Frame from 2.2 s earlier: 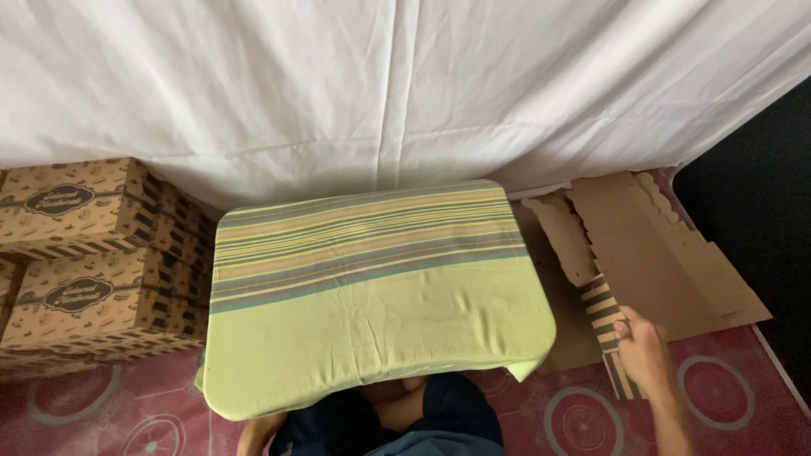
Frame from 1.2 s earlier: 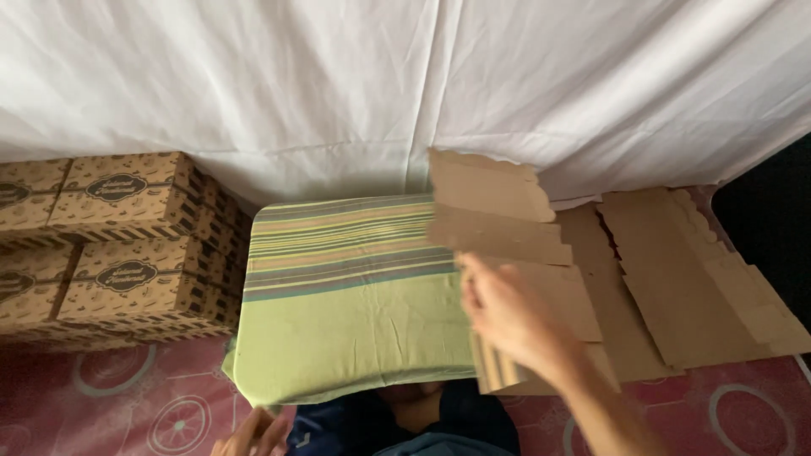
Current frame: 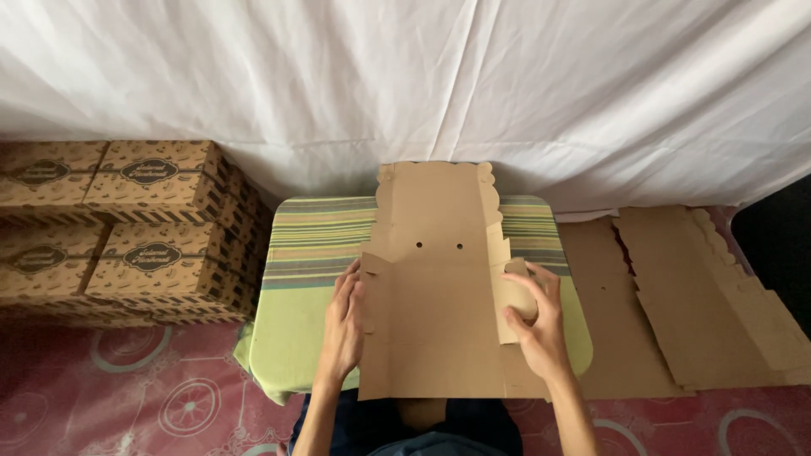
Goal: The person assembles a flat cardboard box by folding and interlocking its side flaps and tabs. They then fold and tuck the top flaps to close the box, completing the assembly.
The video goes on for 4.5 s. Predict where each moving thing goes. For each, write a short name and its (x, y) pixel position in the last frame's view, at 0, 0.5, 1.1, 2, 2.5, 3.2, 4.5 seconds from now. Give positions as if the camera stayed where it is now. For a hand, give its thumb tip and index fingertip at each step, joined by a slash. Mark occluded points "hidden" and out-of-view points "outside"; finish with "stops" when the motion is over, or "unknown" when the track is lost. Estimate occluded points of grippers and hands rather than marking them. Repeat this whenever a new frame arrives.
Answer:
foldable cardboard box with striped sides: (440, 276) (423, 275) (430, 273) (418, 272) (418, 272) (422, 270) (429, 248)
left hand: (359, 281)/(373, 267) (357, 276)/(356, 273) (412, 302)/(407, 272) (391, 295)/(373, 273) (399, 289)/(390, 254) (426, 287)/(432, 262) (419, 266)/(421, 242)
right hand: (507, 309)/(502, 281) (496, 292)/(482, 257) (522, 284)/(508, 249) (435, 299)/(431, 269) (435, 296)/(440, 264) (436, 296)/(445, 260) (452, 276)/(453, 235)

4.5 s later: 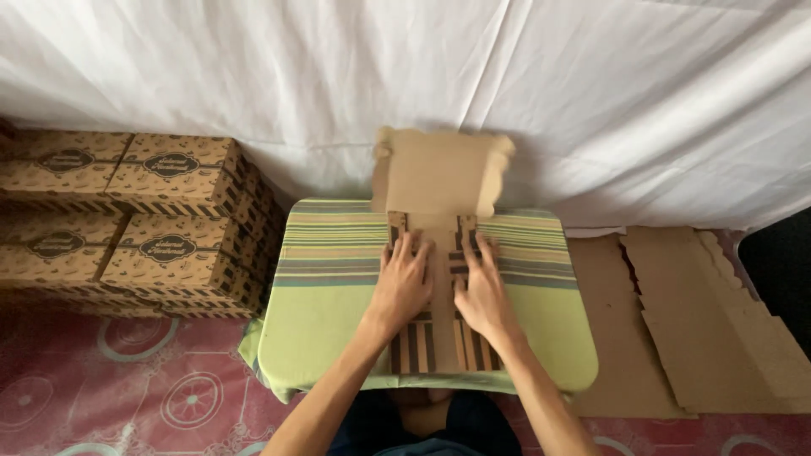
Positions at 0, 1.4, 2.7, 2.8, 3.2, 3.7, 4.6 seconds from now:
left hand: (429, 270)/(432, 247) (469, 330)/(458, 252) (465, 320)/(456, 249) (466, 321)/(457, 249) (468, 326)/(458, 252) (404, 280)/(423, 235) (402, 335)/(406, 293)
right hand: (462, 282)/(464, 242) (463, 250)/(463, 219) (478, 354)/(475, 308) (480, 356)/(475, 310) (465, 252)/(463, 222) (426, 287)/(434, 242) (412, 330)/(411, 260)

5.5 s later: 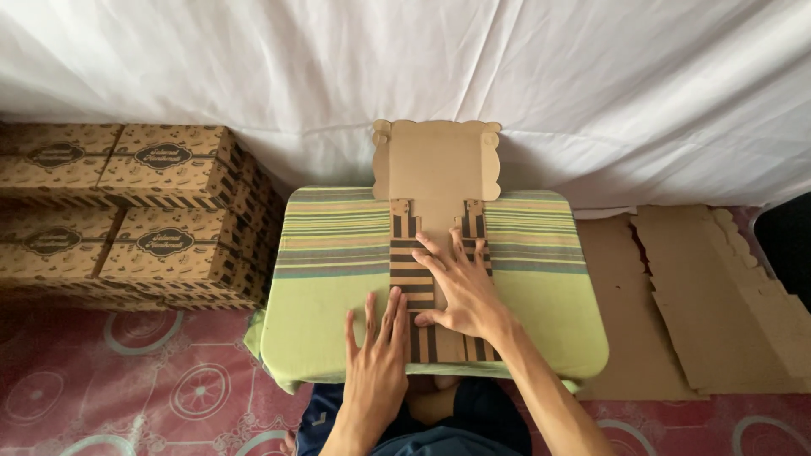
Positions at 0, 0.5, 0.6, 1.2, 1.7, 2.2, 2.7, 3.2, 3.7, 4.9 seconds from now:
foldable cardboard box with striped sides: (438, 234) (437, 235) (438, 236) (434, 238) (437, 246) (438, 245) (438, 247) (438, 246) (438, 247) (440, 266)
left hand: (389, 354)/(405, 298) (399, 247)/(404, 205) (393, 256)/(404, 210) (425, 326)/(423, 282) (388, 323)/(370, 291) (365, 353)/(422, 301) (369, 351)/(369, 324) (375, 301)/(363, 301) (381, 307)/(376, 268) (406, 342)/(389, 293)
right hand: (413, 323)/(414, 251) (409, 335)/(419, 262) (409, 334)/(415, 258) (434, 278)/(433, 246) (508, 281)/(502, 266) (520, 362)/(469, 327) (528, 350)/(517, 323) (533, 303)/(533, 296) (520, 303)/(516, 270) (458, 339)/(458, 298)

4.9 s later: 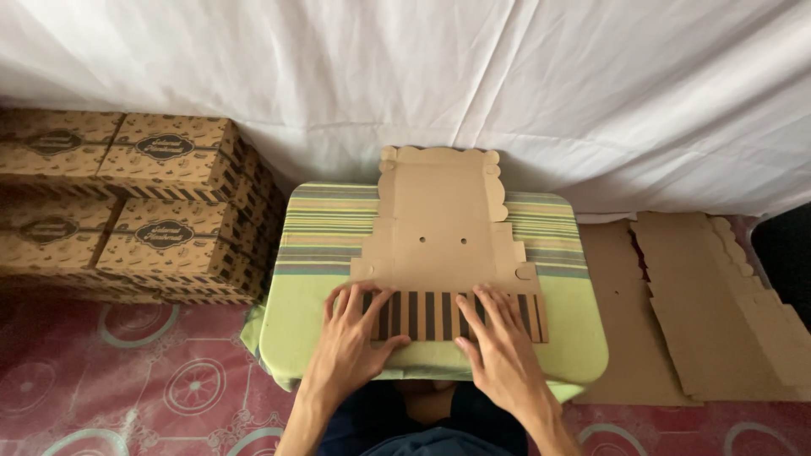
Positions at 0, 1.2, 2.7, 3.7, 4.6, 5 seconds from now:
left hand: (407, 339)/(392, 289) (407, 320)/(404, 277) (379, 328)/(341, 272) (397, 325)/(378, 287) (370, 361)/(404, 342) (394, 331)/(396, 297)
right hand: (459, 338)/(460, 297) (500, 341)/(523, 289) (541, 328)/(563, 285) (515, 345)/(567, 291) (497, 386)/(491, 322) (509, 368)/(526, 288)

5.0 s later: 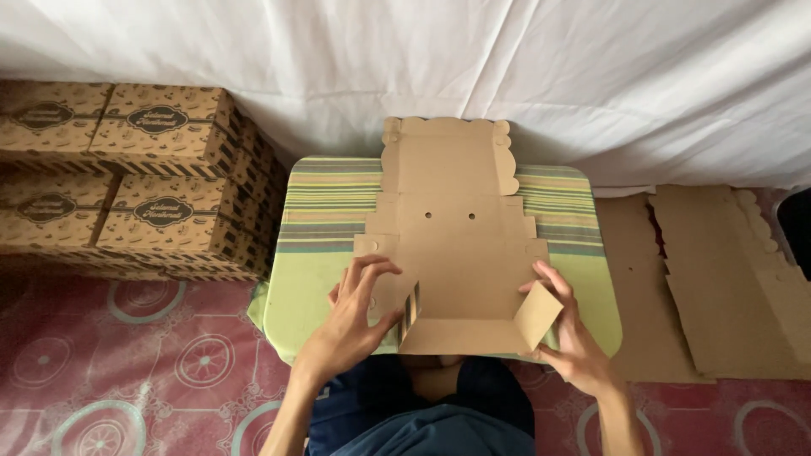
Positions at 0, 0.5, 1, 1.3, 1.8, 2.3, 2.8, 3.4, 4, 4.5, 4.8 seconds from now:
left hand: (400, 311)/(402, 276) (377, 289)/(390, 262) (372, 292)/(389, 261) (398, 297)/(392, 263) (392, 298)/(384, 284) (390, 297)/(388, 278) (391, 296)/(386, 273) (398, 294)/(392, 289) (389, 285)/(381, 298) (398, 292)/(381, 273) (393, 294)/(390, 268)
right hand: (520, 350)/(539, 267) (520, 323)/(547, 257) (512, 316)/(524, 261) (513, 315)/(523, 261) (516, 316)/(531, 261) (515, 314)/(531, 259) (515, 326)/(529, 261) (399, 290)/(405, 308) (410, 288)/(400, 298) (416, 293)/(429, 298) (435, 276)/(430, 266)

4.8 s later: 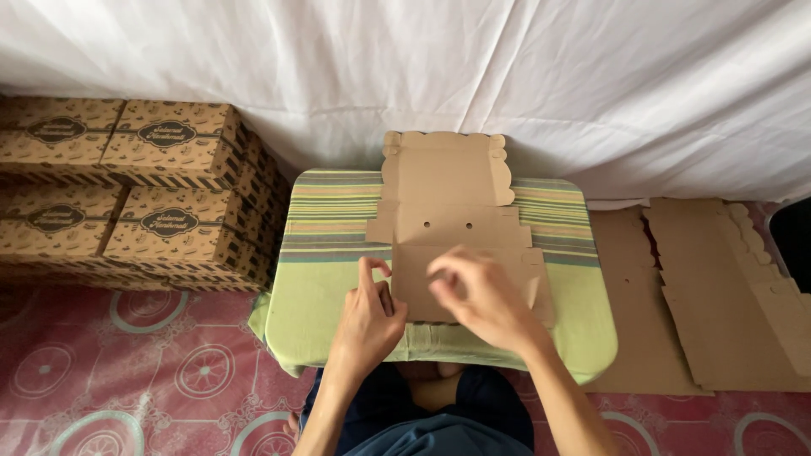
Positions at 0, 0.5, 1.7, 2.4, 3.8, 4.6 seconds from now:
left hand: (392, 305)/(389, 280) (426, 314)/(428, 295) (492, 344)/(524, 310) (491, 349)/(523, 312) (491, 355)/(528, 319) (510, 329)/(518, 310)
right hand: (433, 287)/(428, 277) (524, 290)/(523, 278) (552, 314)/(559, 295) (525, 325)/(528, 301) (525, 321)/(525, 308) (522, 324)/(520, 306)

